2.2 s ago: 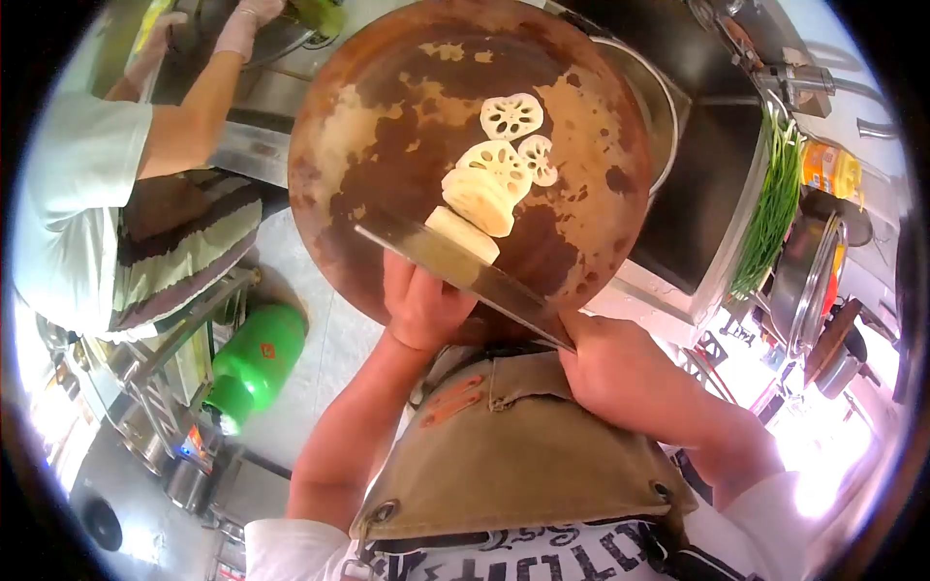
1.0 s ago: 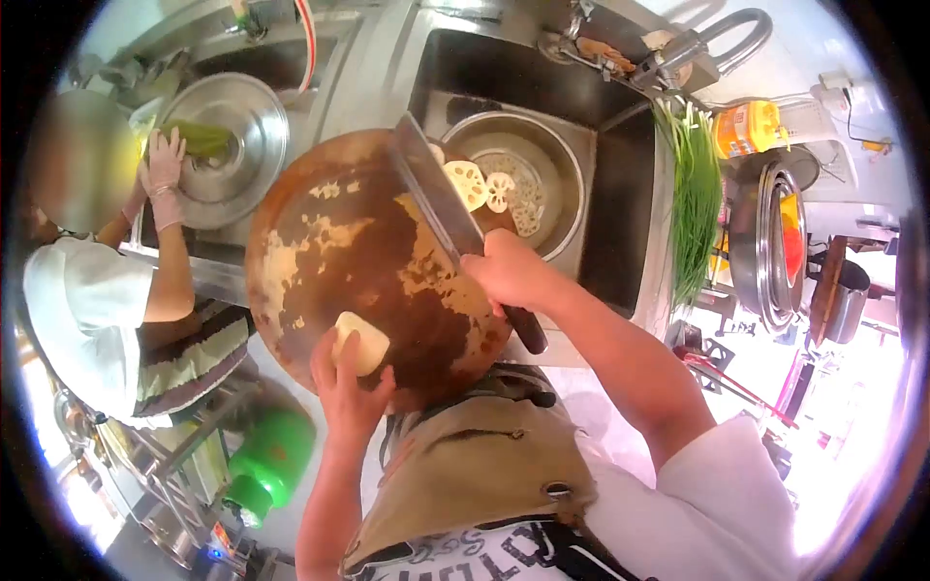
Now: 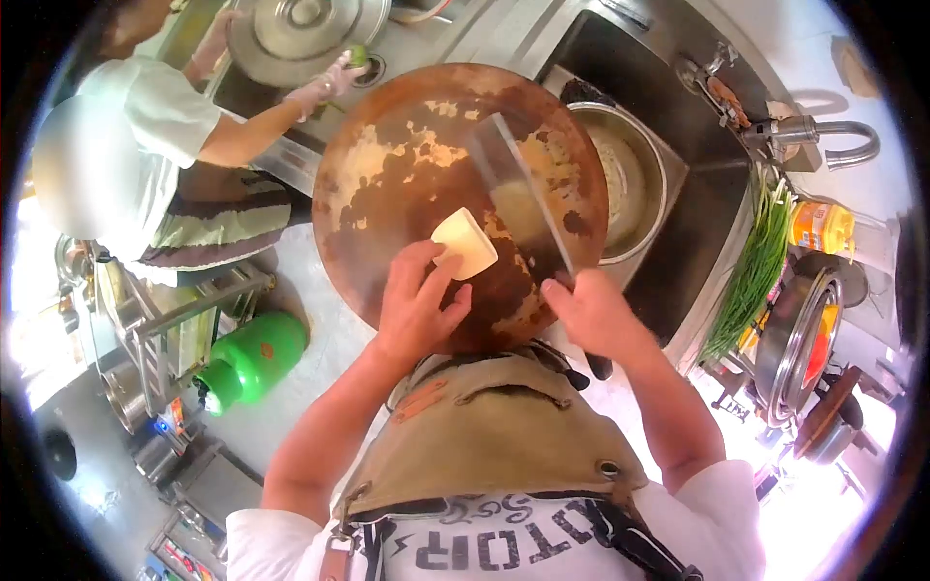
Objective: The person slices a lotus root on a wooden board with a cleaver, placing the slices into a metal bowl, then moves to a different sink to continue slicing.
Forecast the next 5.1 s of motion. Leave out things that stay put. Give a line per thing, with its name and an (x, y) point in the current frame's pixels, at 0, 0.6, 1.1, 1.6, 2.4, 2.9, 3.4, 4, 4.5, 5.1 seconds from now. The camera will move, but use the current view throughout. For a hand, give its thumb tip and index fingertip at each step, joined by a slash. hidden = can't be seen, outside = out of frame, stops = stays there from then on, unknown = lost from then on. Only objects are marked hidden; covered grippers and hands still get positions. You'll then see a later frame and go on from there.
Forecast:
steel cleaver with dark handle: (529, 218) (475, 268) (473, 267) (468, 264) (473, 209) (460, 268) (461, 259) (453, 274) (455, 271) (450, 221)
lotus root slice: hidden hidden hidden hidden hidden hidden hidden (494, 297) (495, 297) (457, 211)
left hand: (462, 291)/(455, 257) (464, 284)/(479, 254) (459, 286)/(471, 255) (467, 277)/(477, 245) (452, 273)/(466, 243) (458, 293)/(468, 262) (457, 286)/(468, 258) (454, 288)/(461, 261) (459, 287)/(463, 254) (456, 280)/(458, 252)
right hand: (548, 285)/(561, 300) (539, 346)/(546, 322) (529, 348)/(543, 332) (531, 343)/(544, 331) (520, 281)/(525, 297) (530, 343)/(540, 330) (522, 336)/(527, 333) (524, 346)/(532, 331) (522, 345)/(532, 335) (503, 281)/(518, 295)

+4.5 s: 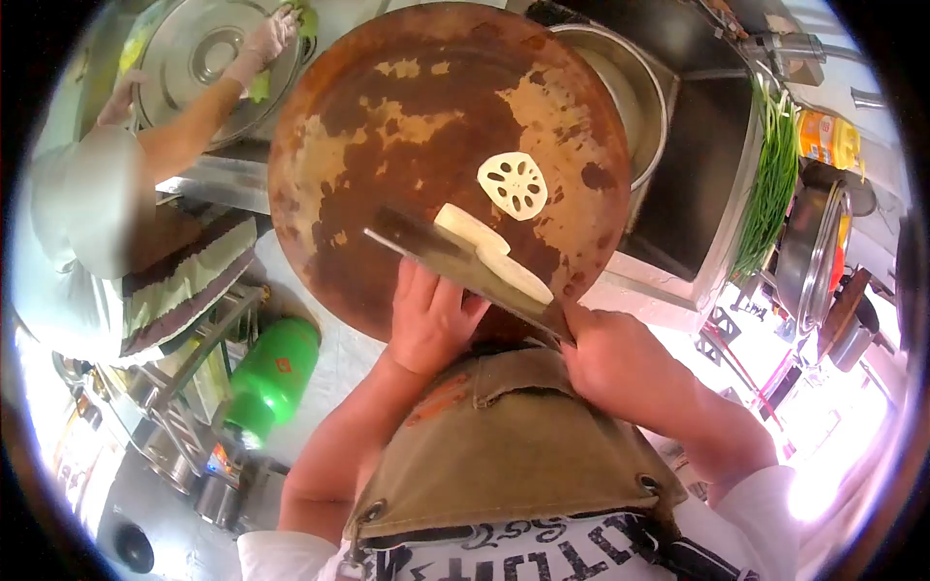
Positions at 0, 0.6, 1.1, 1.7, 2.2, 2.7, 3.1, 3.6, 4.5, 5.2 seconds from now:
steel cleaver with dark handle: (471, 273) (447, 208) (498, 223) (564, 173) (687, 183) (729, 165) (742, 202) (744, 218) (475, 280) (470, 282)
lotus root slice: (511, 184) (511, 184) (511, 184) (511, 184) (511, 184) (533, 204) (659, 138) hidden hidden hidden
lotus root slice: (516, 276) (444, 180) outside outside outside hidden hidden hidden hidden hidden
lotus root slice: hidden (492, 225) (510, 204) (510, 204) (510, 204) (525, 218) (656, 144) hidden hidden hidden
left hand: (478, 285)/(476, 250) (473, 279)/(470, 251) (464, 285)/(463, 263) outside outside (556, 232)/(565, 166) (653, 163)/(672, 115) (700, 137)/(707, 86) (463, 285)/(465, 258) (476, 290)/(464, 251)
right hand: (572, 346)/(579, 329) (531, 269)/(549, 278) (556, 299)/(565, 311) (590, 291)/(582, 290) (679, 264)/(668, 279) (714, 224)/(723, 249) (723, 248)/(730, 271) (721, 267)/(724, 287) (564, 363)/(564, 326) (558, 365)/(562, 339)

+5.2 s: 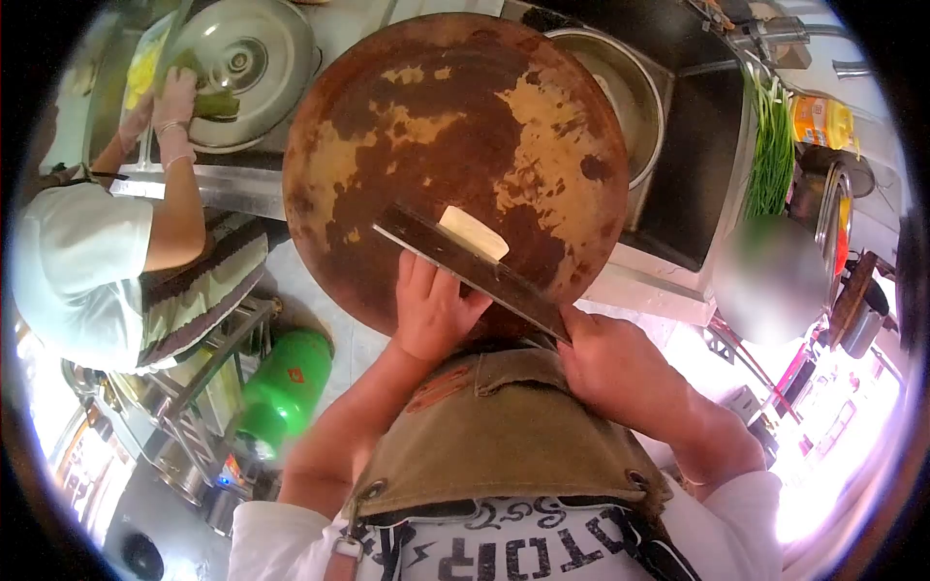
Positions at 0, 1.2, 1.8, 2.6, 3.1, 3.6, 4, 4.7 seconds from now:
steel cleaver with dark handle: (478, 273) (478, 195) (436, 221) (484, 217) (468, 235) (469, 277) (445, 252) (471, 290)
peeled lotus root chunk: (472, 235) (470, 245) (427, 245) (466, 256) (466, 256) (471, 251) (465, 274) (470, 264)
large lotus root slice: hidden (499, 207) (524, 169) stops
small lotus root slice: hidden hidden hidden hidden hidden hidden (482, 237) (496, 204)
left hand: (485, 285)/(472, 247) (471, 270)/(468, 239) (470, 230)/(457, 221) (464, 271)/(457, 253) (472, 256)/(463, 254) (471, 257)/(473, 254) (471, 262)/(472, 254) (459, 274)/(461, 265)
right hand: (567, 349)/(569, 325) (542, 264)/(566, 276) (494, 308)/(503, 304) (539, 313)/(545, 316) (543, 301)/(551, 299) (566, 348)/(571, 333) (533, 311)/(540, 305) (566, 363)/(571, 354)

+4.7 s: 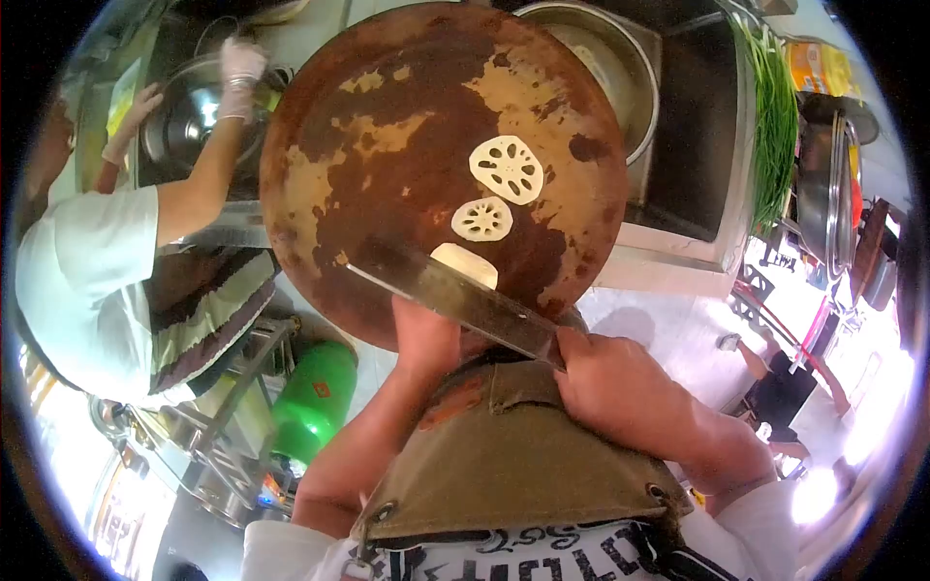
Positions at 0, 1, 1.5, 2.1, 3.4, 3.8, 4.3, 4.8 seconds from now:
steel cleaver with dark handle: (462, 301) (435, 259) (462, 289) (460, 286) (449, 212) (545, 102) (648, 29) (656, 148)
peeled lotus root chunk: (464, 269) (457, 276) (460, 258) (459, 258) (457, 262) (503, 226) (629, 61) hidden
large lotus root slice: (507, 168) (507, 168) (507, 168) (507, 168) (507, 168) (564, 96) hidden hidden
left hand: (453, 282)/(454, 271) (457, 261)/(458, 262) (461, 280)/(456, 267) (455, 272)/(453, 273) (459, 265)/(456, 258) (525, 242)/(470, 179) (625, 72)/(619, 37) (579, 289)/(569, 279)
right hand: (572, 368)/(578, 355) (521, 308)/(531, 309) (556, 364)/(569, 354) (551, 365)/(564, 351) (509, 282)/(530, 289) (585, 181)/(601, 208) (662, 85)/(671, 99) (698, 164)/(697, 158)

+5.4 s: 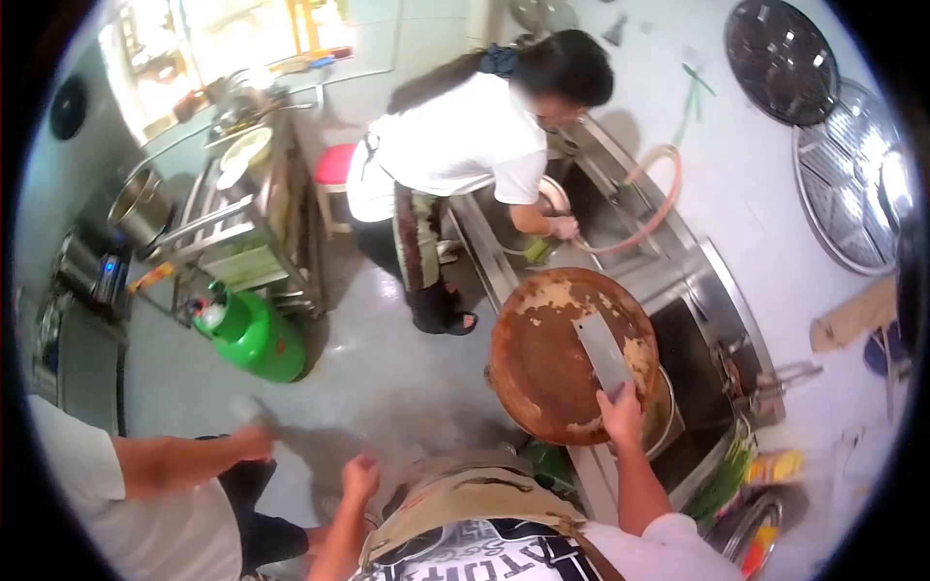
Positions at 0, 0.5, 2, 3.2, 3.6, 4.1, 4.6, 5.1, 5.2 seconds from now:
steel cleaver with dark handle: (604, 356) (606, 360) (612, 361) (634, 371) (630, 352) hidden hidden hidden hidden
left hand: (376, 468)/(374, 462) (361, 421)/(363, 426) (281, 417)/(278, 417) (314, 363)/(310, 368) (306, 367)/(305, 375) (267, 291)/(271, 295) (238, 218)/(244, 219) (249, 184)/(250, 192) (249, 185)/(248, 196)
right hand: (604, 394)/(626, 385) (598, 397)/(623, 383) (601, 392)/(608, 391) (650, 386)/(655, 381) (610, 355)/(614, 364) (303, 243)/(305, 244) (269, 180)/(273, 189) (277, 165)/(277, 169) (278, 166)/(277, 171)

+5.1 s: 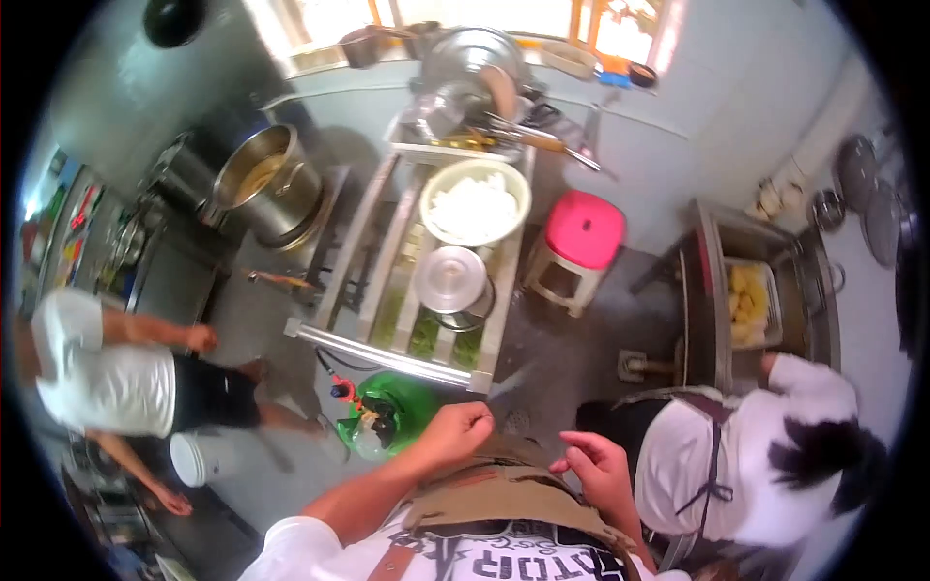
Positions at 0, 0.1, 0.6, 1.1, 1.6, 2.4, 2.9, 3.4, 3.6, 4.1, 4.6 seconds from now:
left hand: (493, 422)/(490, 427) (495, 428)/(485, 436) (435, 472)/(445, 464) (550, 516)/(552, 514) outside outside outside outside outside outside outside
right hand: (569, 453)/(560, 439) (569, 456)/(560, 444) (486, 513)/(495, 492) (510, 556)/(504, 552) outside (406, 570)/(399, 552) outside outside outside outside/(378, 572) (365, 555)/(364, 540)

